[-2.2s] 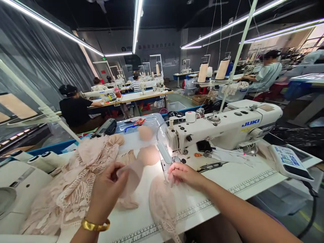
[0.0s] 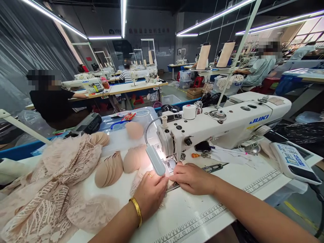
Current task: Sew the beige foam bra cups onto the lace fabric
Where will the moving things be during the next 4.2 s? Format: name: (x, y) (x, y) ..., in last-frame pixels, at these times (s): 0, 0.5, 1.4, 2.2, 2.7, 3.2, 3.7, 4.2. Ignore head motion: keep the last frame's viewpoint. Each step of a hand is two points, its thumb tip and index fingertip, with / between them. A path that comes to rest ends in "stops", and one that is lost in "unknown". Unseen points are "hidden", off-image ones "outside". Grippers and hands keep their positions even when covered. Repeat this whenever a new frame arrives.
beige foam bra cup: (163, 182) (166, 180) (163, 176) (157, 209) (161, 212) (161, 208) (163, 208) (170, 242)
pale pink lace piece: (140, 181) (163, 184) (162, 182) (135, 212) (135, 214) (140, 211) (138, 207) outside
left hand: (164, 183)/(169, 185) (163, 173)/(167, 172) (161, 168)/(164, 168) (130, 200)/(135, 192) (144, 202)/(146, 195) (145, 197)/(146, 192) (149, 195)/(149, 190) outside
right hand: (180, 180)/(173, 184) (179, 172)/(173, 175) (179, 173)/(177, 179) (176, 231)/(174, 204) (173, 215)/(174, 183) (175, 212)/(174, 183) (175, 209)/(175, 182) (180, 208)/(170, 198)

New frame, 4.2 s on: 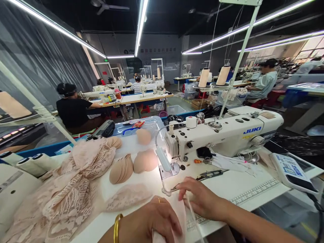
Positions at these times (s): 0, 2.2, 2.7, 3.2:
beige foam bra cup: (175, 216) (174, 176) (174, 173) (174, 170)
pale pink lace piece: (178, 226) (174, 188) (177, 182) (178, 178)
right hand: (183, 200)/(175, 191) (184, 182)/(183, 188) (187, 174)/(182, 177) (188, 169)/(190, 176)

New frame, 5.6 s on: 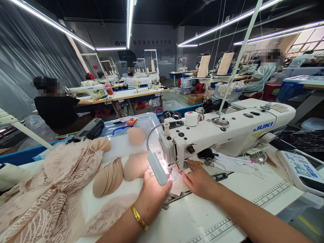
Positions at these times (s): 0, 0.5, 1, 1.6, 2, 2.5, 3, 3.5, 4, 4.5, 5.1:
pale pink lace piece: (109, 214) (109, 214) (109, 214) (109, 214) (119, 227) outside outside outside (161, 230) outside outside
beige foam bra cup: hidden hidden hidden hidden hidden hidden hidden (99, 186) (109, 178) (153, 221) (147, 236)
right hand: (186, 173)/(181, 176) (187, 187)/(187, 193) (184, 181)/(183, 186) (185, 180)/(180, 184) (175, 203)/(169, 207) (148, 225)/(154, 223) (154, 221)/(159, 224) (159, 193)/(167, 203) (167, 187)/(168, 196) (178, 195)/(171, 197) outside

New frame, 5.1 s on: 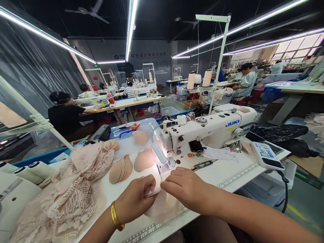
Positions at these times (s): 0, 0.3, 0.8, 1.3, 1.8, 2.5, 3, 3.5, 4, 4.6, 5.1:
pale pink lace piece: (163, 206) (151, 179) (146, 171) (147, 171) (147, 171) (167, 176) (167, 174) (162, 174) (148, 190) (158, 189) (159, 195)
beige foam bra cup: (156, 187) (155, 176) (166, 171) (167, 170) (169, 170) (168, 169) (167, 168) (165, 175) (154, 198) (160, 194) (158, 200)
left hand: (153, 192)/(151, 194) (156, 188)/(156, 193) (163, 173)/(165, 179) (167, 171)/(170, 172) (167, 171)/(169, 170) (166, 166)/(169, 166) (164, 164)/(169, 165) (158, 179)/(165, 178) (146, 197)/(158, 200) (144, 187)/(149, 182) (157, 190)/(156, 183)
right hand: (168, 188)/(163, 194) (165, 179)/(164, 187) (177, 170)/(173, 174) (179, 170)/(175, 173) (179, 169)/(175, 173) (181, 169)/(178, 172) (180, 168)/(176, 170) (166, 175)/(166, 167) (161, 201)/(158, 191) (174, 207)/(167, 204) (167, 184)/(162, 176)

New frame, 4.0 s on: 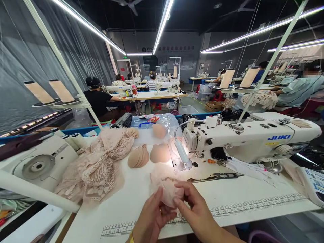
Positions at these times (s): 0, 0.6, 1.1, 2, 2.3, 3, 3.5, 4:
pale pink lace piece: (165, 182) (175, 184) (175, 191) (178, 185) (179, 185) (195, 201) (202, 194) (204, 192)
beige foam bra cup: (171, 192) (178, 191) (176, 196) (181, 188) (183, 188) (187, 184) (192, 179) (194, 177)
left hand: (163, 189)/(172, 195) (161, 179)/(165, 175) (176, 187)/(173, 178) (178, 182)/(175, 174) (179, 175)/(179, 172) (185, 207)/(183, 210) (188, 189)/(191, 194) (188, 190)/(193, 194)
right hand: (177, 198)/(176, 187) (191, 209)/(186, 204) (187, 183)/(179, 173) (188, 185)/(190, 166) (189, 186)/(189, 167) (190, 175)/(189, 182) (196, 169)/(192, 172) (197, 166)/(191, 168)

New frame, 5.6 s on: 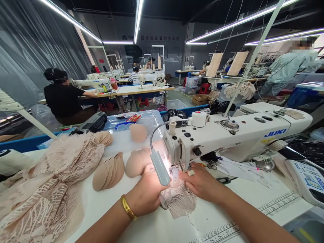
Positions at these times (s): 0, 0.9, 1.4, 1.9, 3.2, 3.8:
pale pink lace piece: (178, 198) (173, 193) (169, 185) (172, 180) (152, 159) (151, 159)
beige foam bra cup: (172, 186) (169, 181) (167, 186) (168, 191) (166, 180) (166, 181)
left hand: (166, 189)/(170, 191) (164, 186)/(168, 188) (168, 217)/(170, 188) (162, 192)/(173, 192) (161, 184)/(168, 185) (161, 185)/(170, 186)
right hand: (188, 177)/(182, 180) (182, 188)/(180, 185) (188, 176)/(181, 181) (183, 180)/(184, 186) (183, 172)/(181, 174) (183, 173)/(181, 174)

